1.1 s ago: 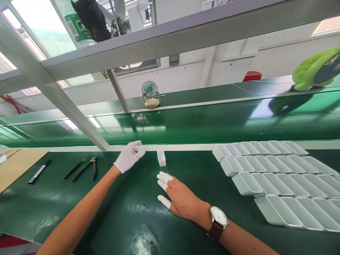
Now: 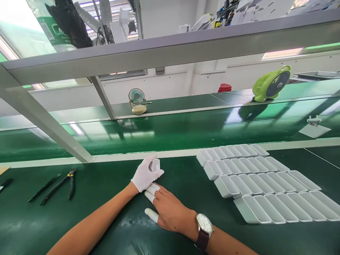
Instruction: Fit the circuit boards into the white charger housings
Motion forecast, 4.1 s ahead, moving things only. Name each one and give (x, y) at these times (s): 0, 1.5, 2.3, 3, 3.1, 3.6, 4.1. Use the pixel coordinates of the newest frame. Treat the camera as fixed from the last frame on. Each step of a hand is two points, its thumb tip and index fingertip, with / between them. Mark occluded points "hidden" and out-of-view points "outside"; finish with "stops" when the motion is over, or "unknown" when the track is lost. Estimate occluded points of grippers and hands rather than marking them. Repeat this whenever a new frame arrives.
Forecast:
left hand: (160, 171)/(157, 156) (159, 171)/(159, 158) (147, 168)/(147, 178) (148, 177)/(149, 184) (149, 178)/(150, 184) (149, 178)/(150, 184) (150, 175)/(149, 172)
right hand: (147, 208)/(149, 202) (147, 209)/(147, 200) (147, 208)/(147, 198) (153, 197)/(153, 202) (154, 197)/(154, 202) (152, 197)/(153, 203) (149, 209)/(147, 198)

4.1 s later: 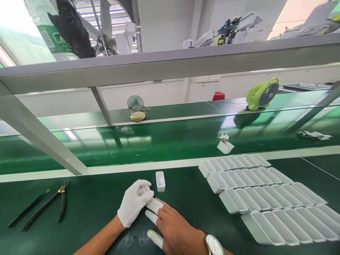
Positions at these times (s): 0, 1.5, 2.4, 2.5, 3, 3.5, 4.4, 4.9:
white charger housing: (160, 181) (150, 179) (154, 185) stops
circuit board with wired plug cap: (313, 135) (313, 135) (313, 135) (313, 135) (313, 135) (313, 135) (313, 135) (237, 140)
left hand: (152, 190)/(150, 186) (153, 183)/(152, 171) (155, 191)/(158, 177) (155, 190)/(158, 176) (143, 170)/(145, 183) (147, 195)/(134, 215) (140, 187)/(133, 209) (144, 197)/(137, 210)
right hand: (151, 231)/(148, 217) (152, 219)/(155, 223) (150, 223)/(151, 219) (151, 224)/(152, 219) (151, 231)/(145, 215) (151, 235)/(146, 220) (149, 239)/(150, 222) (203, 151)/(202, 144)

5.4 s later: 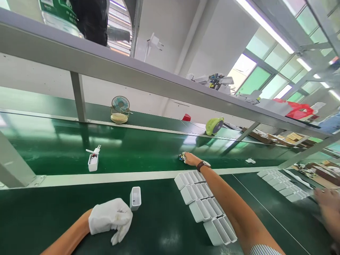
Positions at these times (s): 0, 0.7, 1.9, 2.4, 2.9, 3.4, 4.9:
white charger housing: (135, 198) (135, 198) (119, 222) (116, 228) (117, 230) (117, 231) (120, 232)
circuit board with wired plug cap: (182, 157) (154, 200) (140, 245) outside (124, 253) (123, 253) outside
left hand: (130, 213)/(122, 236) (124, 198)/(117, 215) (119, 238)/(123, 204) (120, 236)/(123, 207) (116, 234)/(125, 209) (118, 233)/(125, 210) (124, 236)/(127, 208)
right hand: (181, 158)/(181, 154) (159, 196)/(153, 178) (150, 215)/(144, 198) (143, 234)/(138, 221) (142, 237)/(135, 219) (141, 236)/(134, 220) (133, 241)/(130, 216)

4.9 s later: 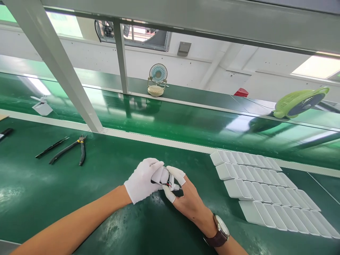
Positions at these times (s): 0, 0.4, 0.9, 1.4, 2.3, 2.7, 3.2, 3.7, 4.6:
circuit board with wired plug cap: (168, 181) (166, 175) (156, 165) (156, 165) (154, 167) (156, 167) (156, 165) (161, 163) (160, 167)
left hand: (161, 180)/(164, 162) (159, 175)/(160, 167) (157, 168)/(154, 152) (155, 166)/(153, 149) (154, 161)/(155, 153) (152, 159)/(153, 151) (148, 156)/(151, 149) (164, 185)/(166, 162) (162, 174)/(159, 165)
right hand: (168, 184)/(167, 167) (173, 192)/(174, 170) (167, 182)/(160, 171) (165, 179)/(156, 170) (162, 179)/(156, 168) (166, 179)/(157, 169) (164, 179)/(159, 167) (172, 167)/(161, 161) (168, 178)/(162, 166)

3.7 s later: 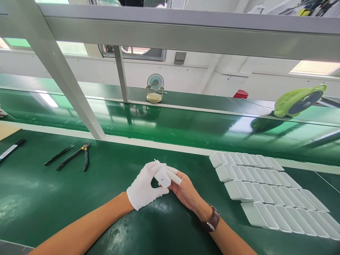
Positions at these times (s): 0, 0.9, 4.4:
left hand: (163, 188)/(163, 164) (160, 177)/(158, 169) (156, 158)/(153, 154)
right hand: (169, 169)/(159, 164) (166, 180)/(159, 169) unknown

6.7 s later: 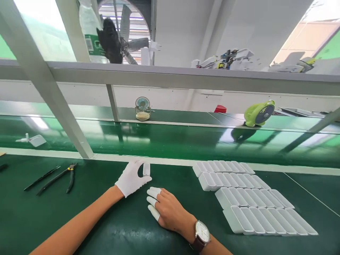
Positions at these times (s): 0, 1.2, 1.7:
left hand: (148, 175)/(147, 162) (150, 183)/(151, 169) (147, 174)/(147, 162)

